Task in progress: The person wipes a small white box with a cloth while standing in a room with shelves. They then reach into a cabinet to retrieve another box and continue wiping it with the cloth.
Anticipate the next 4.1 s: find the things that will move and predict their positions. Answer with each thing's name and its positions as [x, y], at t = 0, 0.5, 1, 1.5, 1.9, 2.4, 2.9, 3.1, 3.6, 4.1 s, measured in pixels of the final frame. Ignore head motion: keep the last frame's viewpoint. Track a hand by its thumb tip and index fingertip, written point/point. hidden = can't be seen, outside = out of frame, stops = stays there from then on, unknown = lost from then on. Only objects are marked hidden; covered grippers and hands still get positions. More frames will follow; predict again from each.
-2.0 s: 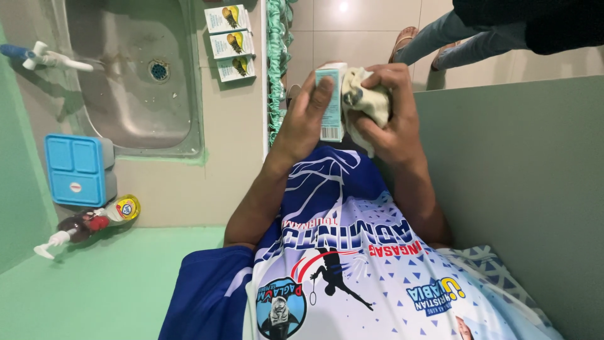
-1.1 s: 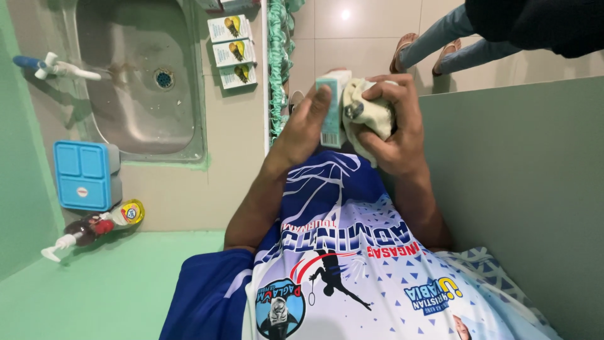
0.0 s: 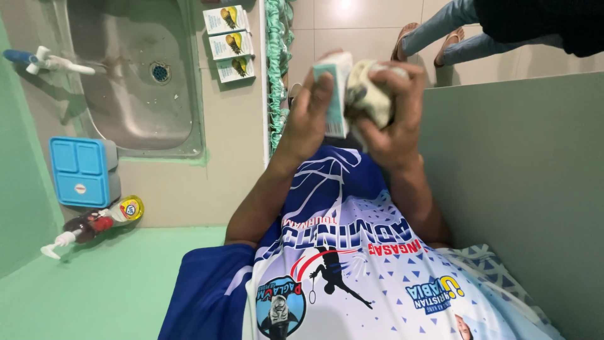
small white and teal box with fruit picture: [333, 94] [336, 94] [346, 104] [345, 112] [328, 111] [342, 108] [337, 108] [334, 103] [334, 107] [326, 103]
crumpled cream cloth: [369, 97] [376, 79] [390, 97] [388, 100] [368, 118] [378, 105] [377, 107] [369, 108] [371, 108] [364, 116]
left hand: [325, 77]/[344, 55] [313, 74]/[347, 64] [350, 90]/[360, 83] [335, 90]/[352, 81] [313, 72]/[336, 80] [349, 101]/[356, 79] [348, 99]/[361, 72] [346, 96]/[356, 65] [350, 102]/[360, 80] [336, 95]/[347, 63]
right hand: [361, 116]/[376, 76] [367, 86]/[377, 54] [386, 109]/[389, 57] [386, 111]/[389, 64] [359, 130]/[363, 85] [372, 114]/[376, 71] [362, 111]/[373, 73] [355, 117]/[367, 78] [359, 115]/[369, 75] [349, 127]/[357, 87]

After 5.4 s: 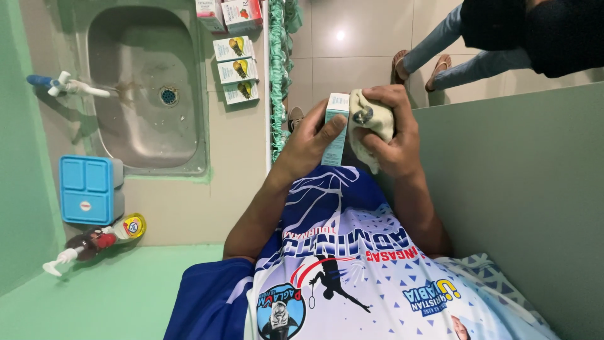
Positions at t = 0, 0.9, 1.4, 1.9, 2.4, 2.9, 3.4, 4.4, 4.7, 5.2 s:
small white and teal box with fruit picture: [335, 128] [337, 127] [333, 124] [334, 124] [335, 124] [339, 124] [337, 123] [327, 51] [322, 5] outside
crumpled cream cloth: [371, 124] [370, 121] [365, 128] [366, 127] [367, 127] [370, 123] [369, 125] [356, 52] [349, 4] outside
left hand: [349, 116]/[355, 98] [346, 112]/[352, 86] [345, 106]/[351, 101] [345, 104]/[350, 95] [346, 107]/[352, 103] [349, 108]/[350, 95] [349, 110]/[357, 91] [333, 29]/[342, 35] outside outside
right hand: [357, 126]/[367, 92] [355, 124]/[366, 92] [349, 134]/[359, 98] [350, 133]/[360, 98] [352, 132]/[361, 97] [354, 129]/[364, 94] [355, 130]/[366, 96] [342, 60]/[353, 29] [339, 10]/outside outside

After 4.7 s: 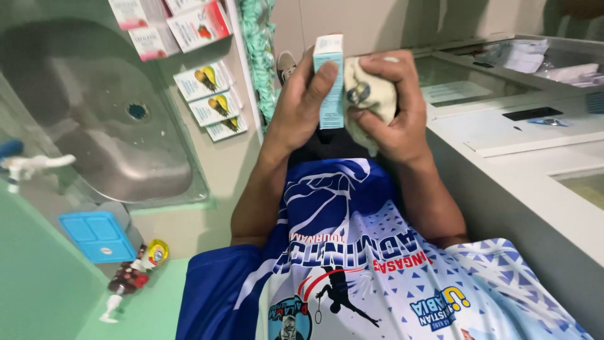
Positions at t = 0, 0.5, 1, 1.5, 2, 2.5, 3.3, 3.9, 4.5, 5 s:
small white and teal box with fruit picture: [329, 82] [393, 79] outside outside hidden hidden outside outside outside outside
crumpled cream cloth: [369, 97] [453, 59] [511, 13] outside hidden hidden outside outside outside outside
left hand: [332, 67]/[342, 43] [404, 64]/[418, 43] outside outside unknown
right hand: [356, 107]/[364, 67] [434, 70]/[467, 9] [486, 20]/outside outside unknown

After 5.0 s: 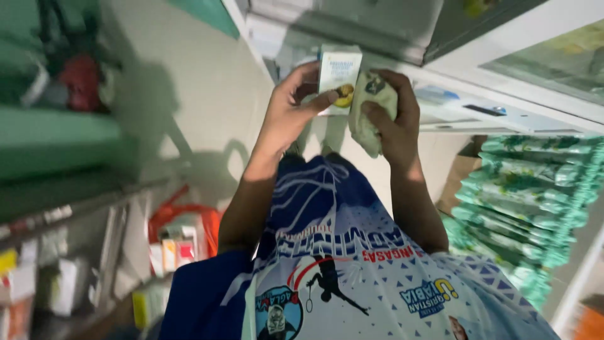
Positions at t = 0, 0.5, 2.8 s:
small white and teal box with fruit picture: [339, 81] outside hidden
crumpled cream cloth: [373, 109] [343, 85] [334, 90]
left hand: [335, 96]/[329, 64] outside unknown
right hand: [367, 103]/[377, 76] [334, 75]/[350, 40] [321, 100]/[333, 75]

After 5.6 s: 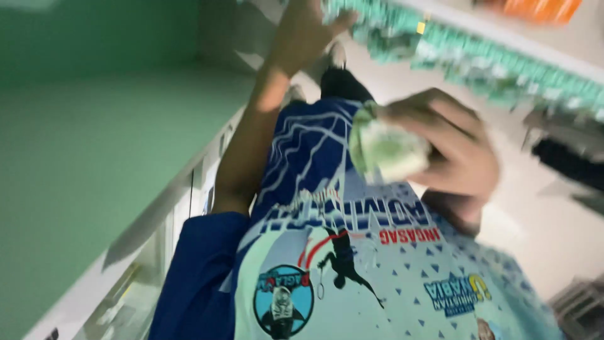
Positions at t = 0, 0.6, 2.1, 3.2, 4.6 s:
crumpled cream cloth: [387, 146] [352, 73] [443, 98] [418, 176] [468, 216]
small white and teal box with fruit picture: hidden outside [417, 81] [421, 161] [498, 198]
left hand: [348, 14]/outside [313, 39]/outside [391, 117]/[434, 40] [377, 178]/[469, 151] [518, 208]/[536, 187]
right hand: [374, 167]/[381, 126] [342, 75]/[355, 41] [437, 89]/[455, 67] [413, 174]/[442, 175] [469, 208]/[494, 213]

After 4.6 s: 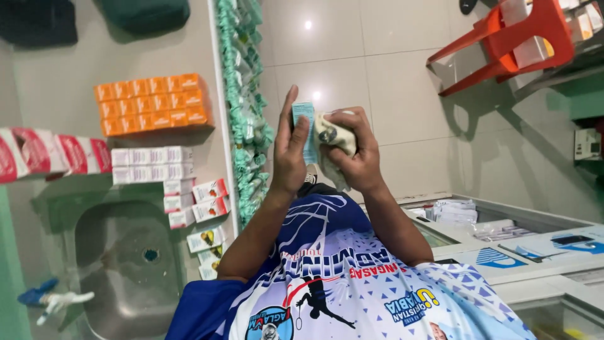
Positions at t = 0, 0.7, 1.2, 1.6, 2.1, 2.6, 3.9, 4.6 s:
crumpled cream cloth: [335, 144] [389, 145] [368, 166] [350, 171] [346, 165] [356, 165] [346, 173] [347, 171]
small white and teal box with fruit picture: [304, 132] [357, 140] [338, 153] [321, 158] [317, 144] [324, 158] [315, 150] [316, 151]
left hand: [305, 118]/[294, 87] [363, 127]/[371, 91] [349, 148]/[353, 108] [329, 154]/[327, 108] [322, 136]/[328, 93] [330, 146]/[338, 105] [322, 140]/[325, 108] [321, 144]/[325, 113]
right hand: [326, 146]/[330, 116] [375, 149]/[394, 119] [353, 172]/[371, 140] [334, 180]/[352, 145] [337, 178]/[343, 146] [350, 170]/[355, 142] [337, 185]/[341, 153] [336, 186]/[341, 151]

